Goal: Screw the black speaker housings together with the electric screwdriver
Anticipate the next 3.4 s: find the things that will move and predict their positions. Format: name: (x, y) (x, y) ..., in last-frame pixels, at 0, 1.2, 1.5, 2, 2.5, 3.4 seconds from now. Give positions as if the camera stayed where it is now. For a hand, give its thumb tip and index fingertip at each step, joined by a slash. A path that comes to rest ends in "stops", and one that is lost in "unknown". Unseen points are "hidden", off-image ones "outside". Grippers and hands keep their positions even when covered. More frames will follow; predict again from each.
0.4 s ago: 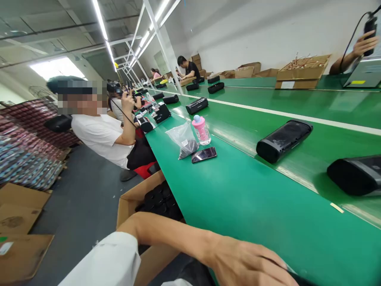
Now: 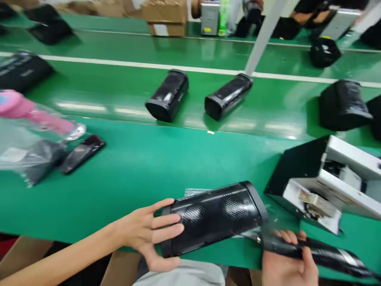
black speaker housing with glossy grille: (211, 218) (214, 222) (218, 222) (226, 220) (225, 217) (224, 221)
left hand: (166, 247)/(176, 262) (212, 235)/(231, 191) (209, 231)/(236, 193) (213, 229)/(238, 194) (211, 233)/(233, 192) (226, 235)/(246, 196)

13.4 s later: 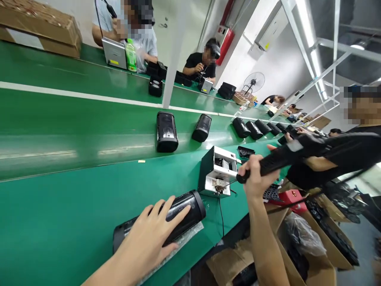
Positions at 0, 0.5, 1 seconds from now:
black electric screwdriver: (283, 157) (277, 218) (269, 228)
left hand: (168, 239)/(188, 207) (182, 243)/(191, 209) (181, 244)/(191, 211)
right hand: (251, 156)/(263, 152) (277, 206)/(287, 227) (254, 213)/(264, 237)

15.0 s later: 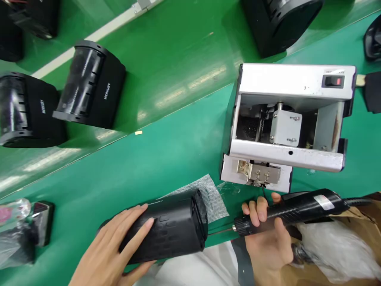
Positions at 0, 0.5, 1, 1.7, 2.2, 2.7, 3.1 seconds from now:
left hand: (149, 248)/(154, 222) (153, 244)/(154, 219) (159, 242)/(157, 214) (157, 235)/(157, 211) (156, 236)/(164, 220) (157, 241)/(162, 217) (155, 235)/(162, 223)
right hand: (278, 215)/(272, 198) (277, 213)/(271, 197) (281, 216)/(275, 196) (283, 217)/(278, 197) (285, 220)/(280, 197) stops

